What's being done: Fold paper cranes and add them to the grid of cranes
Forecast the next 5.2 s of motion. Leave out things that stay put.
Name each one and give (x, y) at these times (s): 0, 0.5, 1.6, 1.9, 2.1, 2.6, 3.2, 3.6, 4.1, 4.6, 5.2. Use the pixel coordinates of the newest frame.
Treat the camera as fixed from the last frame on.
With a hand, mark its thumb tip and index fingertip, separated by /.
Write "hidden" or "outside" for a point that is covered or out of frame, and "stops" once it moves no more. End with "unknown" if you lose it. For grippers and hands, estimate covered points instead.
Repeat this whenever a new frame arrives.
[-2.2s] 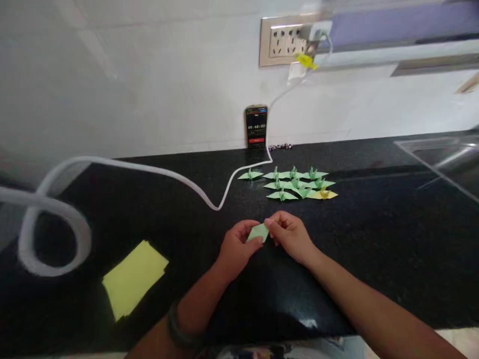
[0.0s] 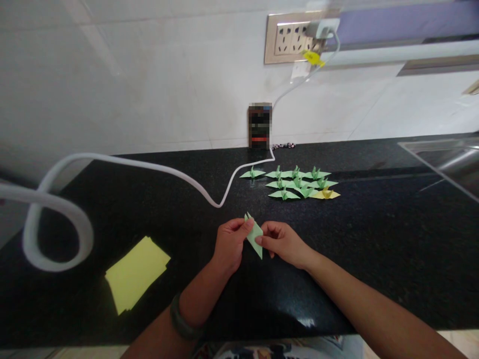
light green folded paper crane: (254, 235) (254, 232) (253, 221) (251, 226) (251, 228) (252, 228) (250, 225) (249, 225) (252, 229) (250, 227) (253, 231)
left hand: (253, 223)/(255, 226) (252, 221)/(253, 229) (257, 224)/(259, 223) (261, 228)/(261, 227) (260, 230)/(262, 231) (260, 231)/(262, 232) (258, 228)/(262, 228) (255, 227)/(259, 225) (257, 228)/(258, 228) (257, 229)/(258, 229) (252, 226)/(254, 226)
right hand: (257, 240)/(261, 243) (254, 246)/(265, 252) (264, 227)/(263, 223) (267, 228)/(262, 224) (268, 230)/(263, 229) (268, 230)/(263, 230) (262, 232)/(260, 235) (262, 231)/(257, 230) (264, 228)/(261, 229) (262, 236)/(258, 238) (265, 226)/(262, 230)

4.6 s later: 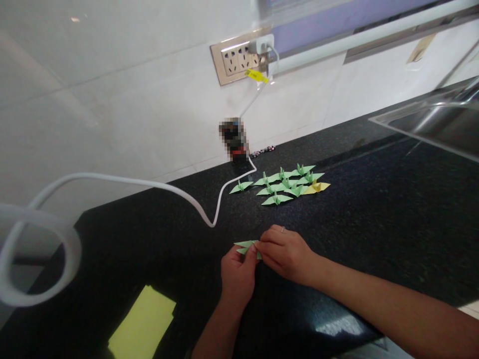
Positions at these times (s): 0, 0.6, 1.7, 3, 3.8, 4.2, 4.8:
light green folded paper crane: (249, 246) (253, 249) (253, 247) (260, 235) (255, 238) (254, 242) (253, 243)
left hand: (257, 247)/(259, 245) (251, 244)/(254, 242) (252, 243)/(257, 243) (256, 250)/(259, 245) (249, 248)/(249, 245) (248, 245)/(249, 246) (257, 247)/(259, 242)
right hand: (263, 253)/(260, 255) (264, 242)/(262, 246) (258, 249)/(262, 250) (258, 248)/(258, 255) (259, 249)/(257, 256) (257, 252)/(262, 255) (262, 242)/(260, 239)

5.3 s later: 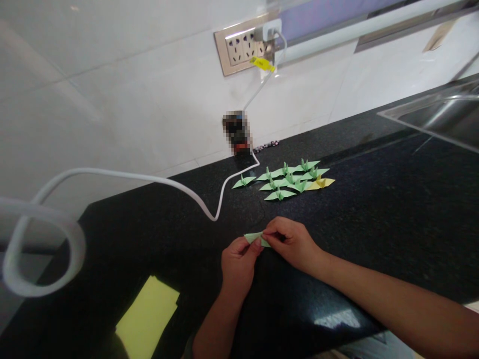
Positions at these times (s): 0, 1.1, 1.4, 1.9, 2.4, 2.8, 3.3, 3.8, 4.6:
right hand: (268, 237)/(267, 240) (266, 240)/(265, 242) (265, 242)/(262, 242) (263, 251)/(254, 245) (264, 240)/(265, 246) (262, 239)/(263, 245) (262, 238)/(265, 243) (265, 239)/(261, 242) (265, 242)/(262, 246)

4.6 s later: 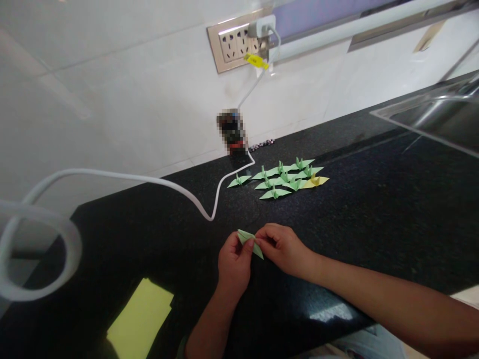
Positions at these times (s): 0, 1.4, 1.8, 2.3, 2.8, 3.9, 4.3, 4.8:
light green folded paper crane: (251, 242) (254, 234) (253, 234) (253, 236) (254, 235) (257, 233) (250, 231) (248, 233)
right hand: (260, 241)/(257, 245) (260, 233)/(261, 239) (259, 233)/(258, 237) (260, 235)/(259, 233) (262, 235)/(258, 237) (263, 232)/(262, 236) (261, 241)/(255, 242) (258, 238)/(256, 239)

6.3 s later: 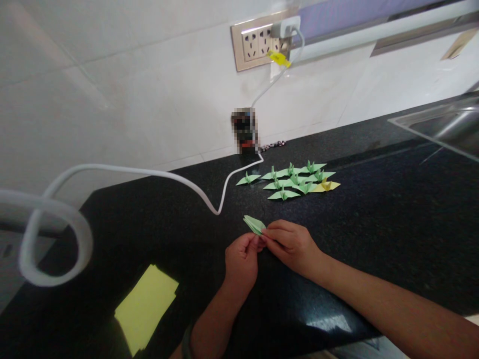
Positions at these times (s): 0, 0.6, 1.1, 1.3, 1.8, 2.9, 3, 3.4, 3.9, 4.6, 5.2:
light green folded paper crane: (256, 226) (259, 226) (261, 230) (259, 227) (258, 229) (257, 232) (258, 233) (258, 235) (260, 240) stops
left hand: (260, 238)/(266, 238) (261, 242)/(265, 238) (260, 241)/(264, 236) (260, 239)/(260, 232) (260, 239)/(263, 237) (255, 234)/(260, 238) (256, 236)/(262, 239) (259, 242)/(260, 236) (260, 247)/(264, 242) (267, 248)/(266, 243) (264, 240)/(266, 241)
right hand: (268, 240)/(260, 237) (268, 238)/(264, 240) (268, 237)/(265, 238) (267, 238)/(262, 237) (269, 239)/(261, 239) (268, 243)/(267, 236) (269, 244)/(265, 239) (271, 244)/(263, 242) (270, 245)/(270, 249) (268, 243)/(270, 239) (267, 239)/(270, 242)

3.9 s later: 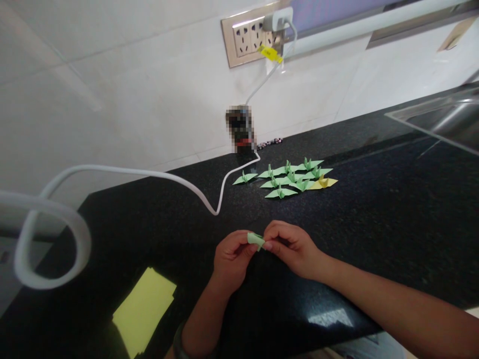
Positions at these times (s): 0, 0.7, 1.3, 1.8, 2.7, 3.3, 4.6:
light green folded paper crane: (256, 240) (259, 242) (259, 241) (257, 238) (262, 241) (255, 242) (250, 233)
left hand: (256, 247)/(260, 242) (263, 248)/(263, 243) (261, 240)/(262, 241) (260, 238)/(261, 241) (261, 239)/(262, 249) (257, 236)/(262, 239) (252, 232)/(251, 234)
right hand: (266, 245)/(266, 249) (264, 243)/(266, 239) (263, 239)/(267, 242) (266, 243)/(266, 248) (263, 234)/(268, 240) (261, 232)/(268, 246) (269, 222)/(269, 232)

